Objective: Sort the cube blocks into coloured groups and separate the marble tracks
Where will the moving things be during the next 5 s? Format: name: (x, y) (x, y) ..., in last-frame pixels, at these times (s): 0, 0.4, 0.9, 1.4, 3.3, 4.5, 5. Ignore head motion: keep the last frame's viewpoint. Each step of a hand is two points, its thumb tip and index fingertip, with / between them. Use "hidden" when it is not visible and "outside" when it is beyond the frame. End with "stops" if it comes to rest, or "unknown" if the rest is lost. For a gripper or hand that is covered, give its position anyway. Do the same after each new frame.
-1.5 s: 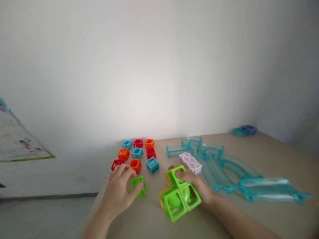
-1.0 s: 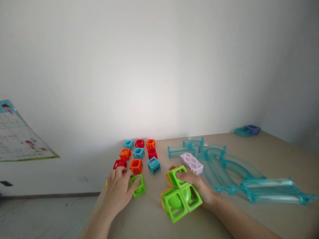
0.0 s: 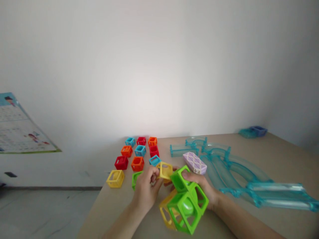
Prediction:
green cube block: (183, 212) (185, 196) (185, 190) (185, 186) (109, 201) (105, 205) (105, 205)
green cube block: (198, 199) (200, 189) (200, 187) (200, 184) (194, 201) (190, 216) (190, 203)
green cube block: (181, 179) (187, 170) (190, 167) (190, 165) (181, 180) (174, 191) (178, 181)
yellow cube block: (165, 171) (158, 175) (161, 178) stops
yellow cube block: (167, 212) (170, 194) (171, 190) (170, 186) (173, 213) (165, 231) (134, 208)
left hand: (160, 177)/(157, 182) (151, 180)/(155, 181) (155, 183)/(161, 178) (160, 190)/(164, 174) (104, 208)/(114, 197) unknown
right hand: (181, 174)/(168, 170) (190, 164)/(174, 160) (194, 160)/(176, 158) (194, 159)/(176, 158) (181, 174)/(174, 185) (176, 183)/(170, 195) (179, 173)/(169, 183)

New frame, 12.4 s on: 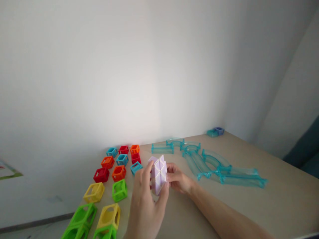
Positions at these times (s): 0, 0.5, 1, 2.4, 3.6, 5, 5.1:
lilac and white snake puzzle: (159, 174) (171, 163) (177, 174) (177, 171) (181, 173) stops
left hand: (163, 179)/(154, 160) (173, 161)/(170, 156) (175, 165)/(174, 165) (168, 163)/(176, 163) (169, 163)/(183, 162) (171, 161)/(179, 167) (166, 160)/(174, 164)
right hand: (164, 177)/(155, 173) (176, 160)/(173, 161) (179, 164)/(175, 162) (176, 159)/(174, 159) (183, 152)/(179, 151) (185, 148)/(186, 154) (189, 147)/(190, 152)

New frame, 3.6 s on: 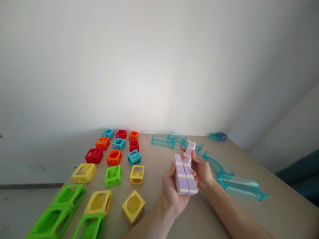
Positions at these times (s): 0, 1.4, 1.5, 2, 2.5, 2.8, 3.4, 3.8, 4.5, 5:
lilac and white snake puzzle: (185, 173) (186, 171) (185, 172) (187, 171) (186, 167) (186, 162) (180, 156) (183, 156) (181, 158) (177, 160)
left hand: (174, 159)/(189, 161) (175, 157)/(181, 165) (169, 156)/(176, 161) (188, 168)/(185, 165) (194, 173)/(186, 167) (182, 164)/(178, 162) (175, 158)/(167, 155) (173, 156)/(170, 156) (176, 158)/(170, 157) (182, 159)/(175, 158)
right hand: (192, 151)/(186, 150) (193, 148)/(193, 153) (196, 147)/(196, 152) (196, 146)/(196, 150) (205, 148)/(205, 152) (202, 154)/(201, 145) (183, 155)/(188, 151) (180, 156)/(184, 156) (182, 156)/(187, 155) (185, 153)/(183, 158)

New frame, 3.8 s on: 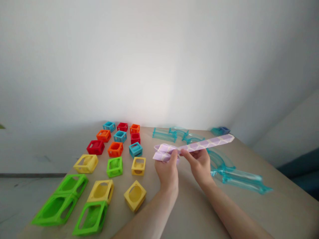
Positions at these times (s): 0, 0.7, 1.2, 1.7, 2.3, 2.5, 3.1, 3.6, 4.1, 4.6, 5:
lilac and white snake puzzle: (185, 149) (184, 151) (180, 153) (183, 153) (194, 151) (199, 152) (206, 149) (203, 148) (196, 143) (195, 144) (193, 145)
left hand: (175, 149)/(172, 149) (179, 151)/(172, 150) (185, 152)/(177, 150) (171, 149)/(175, 154) (180, 151)/(181, 152) (181, 151)/(184, 152) (175, 150)/(182, 151) (185, 159)/(190, 166) (178, 161)/(178, 154) (186, 152)/(184, 152) (183, 152)/(181, 150)
right hand: (182, 149)/(187, 149) (185, 149)/(189, 149) (187, 146)/(186, 151) (193, 145)/(194, 150) (195, 143)/(196, 145) (199, 143)/(200, 143) (206, 145)/(197, 140) (210, 142)/(199, 142) (191, 146)/(190, 144) (193, 145)/(190, 144) (186, 151)/(187, 145)

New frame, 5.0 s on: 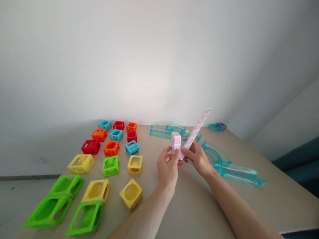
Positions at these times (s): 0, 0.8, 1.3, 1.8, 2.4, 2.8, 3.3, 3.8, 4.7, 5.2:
lilac and white snake puzzle: (189, 141) (194, 147) (193, 147) (193, 140) (208, 140) (198, 141) (203, 141) (207, 141) (199, 142) (200, 143)
left hand: (179, 148)/(177, 147) (180, 149)/(178, 147) (181, 149)/(172, 146) (174, 147)/(171, 150) (177, 147)/(170, 148) (179, 149)/(175, 151) (176, 147)/(167, 147) (177, 148)/(168, 143) (163, 146)/(175, 155) (167, 147)/(173, 151)
right hand: (182, 147)/(183, 141) (198, 139)/(191, 138) (198, 139)/(192, 137) (192, 144)/(194, 138) (195, 145)/(203, 139) (201, 142)/(194, 139) (189, 144)/(194, 139) (194, 139)/(198, 139) (185, 145)/(188, 145) (188, 146)/(193, 147)

